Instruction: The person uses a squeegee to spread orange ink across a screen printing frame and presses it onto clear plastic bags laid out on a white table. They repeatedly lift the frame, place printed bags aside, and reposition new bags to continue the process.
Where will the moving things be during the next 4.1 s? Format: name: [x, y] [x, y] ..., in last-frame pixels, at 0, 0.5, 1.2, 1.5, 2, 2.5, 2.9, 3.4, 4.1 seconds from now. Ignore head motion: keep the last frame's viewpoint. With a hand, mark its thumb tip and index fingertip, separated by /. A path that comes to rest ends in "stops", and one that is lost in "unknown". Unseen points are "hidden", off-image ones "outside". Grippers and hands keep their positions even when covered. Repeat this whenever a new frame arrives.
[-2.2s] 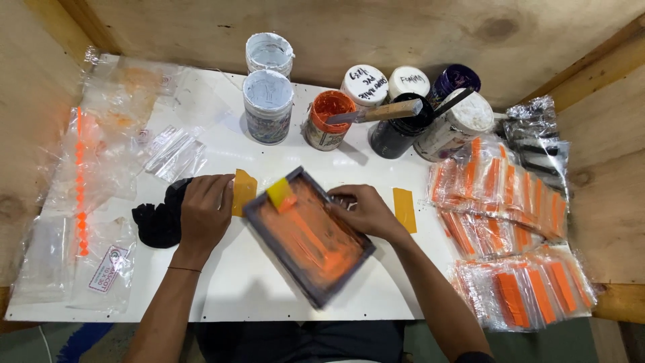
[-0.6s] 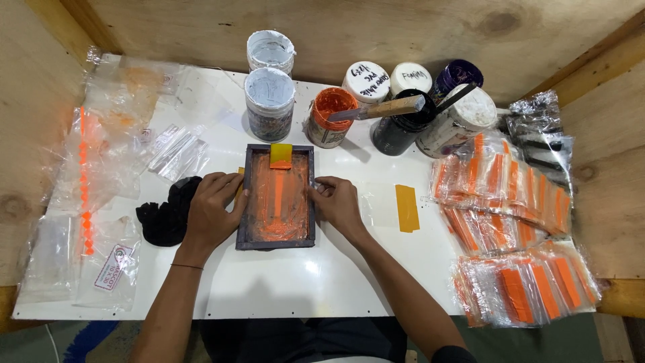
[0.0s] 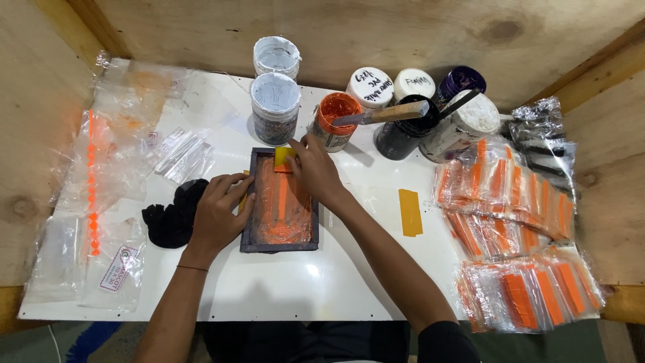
small yellow squeegee: [284, 159] [280, 162] [278, 164] [278, 176] [277, 200] [275, 227] [278, 182] [280, 159] [300, 155]
right hand: [289, 158]/[288, 144] [287, 166]/[283, 156] [286, 170]/[282, 165] [288, 183]/[282, 177] [288, 206]/[280, 203] [286, 232]/[280, 230] [290, 186]/[283, 182] [287, 158]/[284, 150] [326, 198]/[320, 188]

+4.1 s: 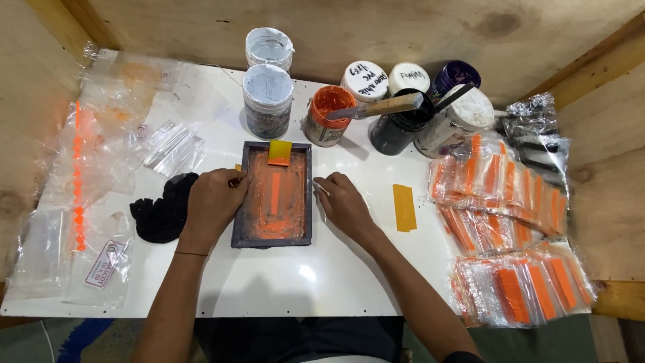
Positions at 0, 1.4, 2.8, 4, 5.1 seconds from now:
dark screen printing frame with orange ink: [274, 194] [272, 191] [301, 198] [312, 201] [311, 198]
left hand: [247, 177]/[244, 175] [246, 177]/[238, 171] [253, 172]/[250, 168] [259, 189]/[260, 183] [259, 187]/[260, 179]
right hand: [319, 192]/[313, 181] [315, 197]/[312, 188] [331, 187]/[338, 162] [340, 187]/[347, 166] [335, 186]/[348, 170]

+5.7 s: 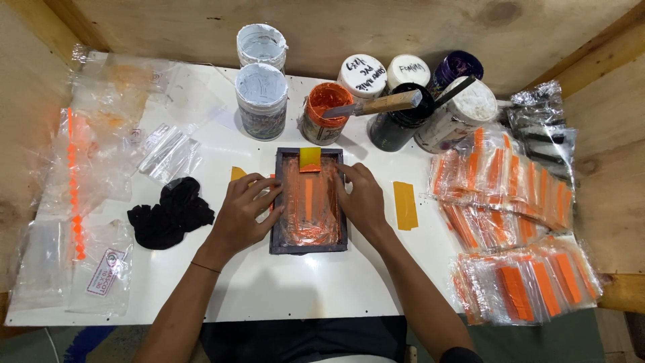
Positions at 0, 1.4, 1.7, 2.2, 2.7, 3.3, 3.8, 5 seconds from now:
small yellow squeegee: [309, 159] [307, 176] [305, 184] [305, 206] [310, 229] [314, 189] [312, 175] [313, 220]
left hand: [283, 208]/[283, 190] [314, 256]/[314, 248] stops
right hand: [334, 176]/[336, 167] [314, 179]/[308, 176] [319, 189]/[308, 186] [318, 219]/[306, 208] [319, 236]/[309, 231] [321, 192]/[312, 186] [322, 178]/[313, 174] [322, 223]/[313, 218]

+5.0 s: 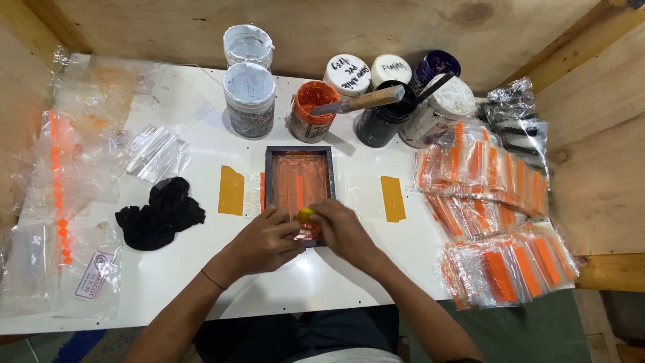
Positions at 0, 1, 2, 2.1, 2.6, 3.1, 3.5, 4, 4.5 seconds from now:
small yellow squeegee: [305, 214] [293, 186] [304, 171] [300, 162] [315, 148] stops
left hand: [307, 248]/[305, 246] [305, 248]/[303, 246] [305, 250]/[303, 246] [305, 250]/[304, 245] [306, 245]/[303, 239] [249, 184]/[251, 177] stops
right hand: [314, 217]/[305, 212] [303, 195]/[295, 190] [312, 175]/[298, 168] [311, 166]/[298, 159] [315, 158]/[321, 143] [323, 177]/[329, 159] stops

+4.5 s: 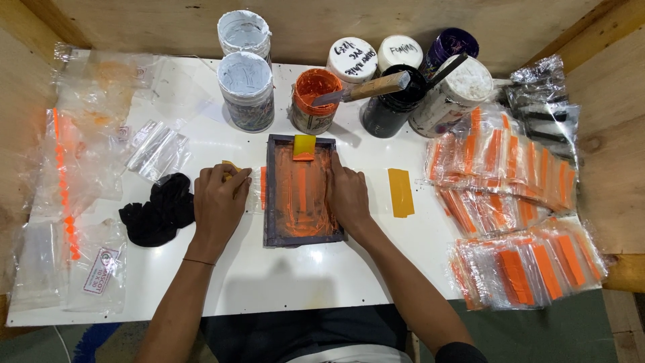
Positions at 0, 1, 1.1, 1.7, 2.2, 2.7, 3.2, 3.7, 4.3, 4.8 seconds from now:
dark screen printing frame with orange ink: [303, 190] [319, 181] [330, 180] [341, 189] stops
small yellow squeegee: [303, 147] [303, 147] [303, 147] [303, 147] [303, 147] [303, 147] [303, 147] [303, 147] [346, 143] [347, 160]
left hand: [247, 179]/[248, 171] [247, 178]/[248, 172] [246, 179]/[248, 171] [247, 178]/[247, 171] [247, 178]/[244, 170] [247, 177]/[243, 169] [283, 194]/[289, 193] [358, 245]/[363, 246] [355, 248]/[359, 248] [353, 248]/[359, 247]
right hand: [329, 172]/[333, 154] [345, 163]/[349, 144] [357, 163]/[360, 143] [366, 170]/[368, 152] [365, 170]/[367, 151] [365, 168]/[366, 152] [364, 164]/[370, 151] [360, 162]/[363, 155] [339, 145]/[338, 135] [341, 167]/[336, 161]

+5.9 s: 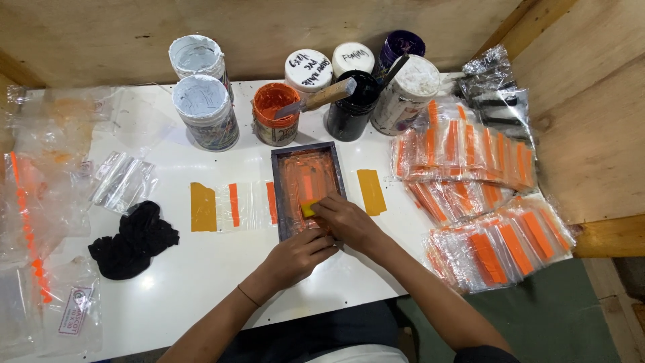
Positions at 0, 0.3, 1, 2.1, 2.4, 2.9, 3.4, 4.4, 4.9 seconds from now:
small yellow squeegee: [308, 209] [310, 215] [312, 226] [304, 154] [309, 152] stops
left hand: [329, 253]/[337, 250] [330, 254]/[338, 251] [328, 253]/[337, 250] [330, 253]/[334, 251] [299, 230]/[310, 224] [215, 188]/[219, 182] stops
right hand: [316, 217]/[310, 213] [318, 225]/[312, 219] [322, 228]/[315, 227] [313, 152]/[306, 139] [335, 166]/[337, 148] [331, 169]/[333, 152] stops

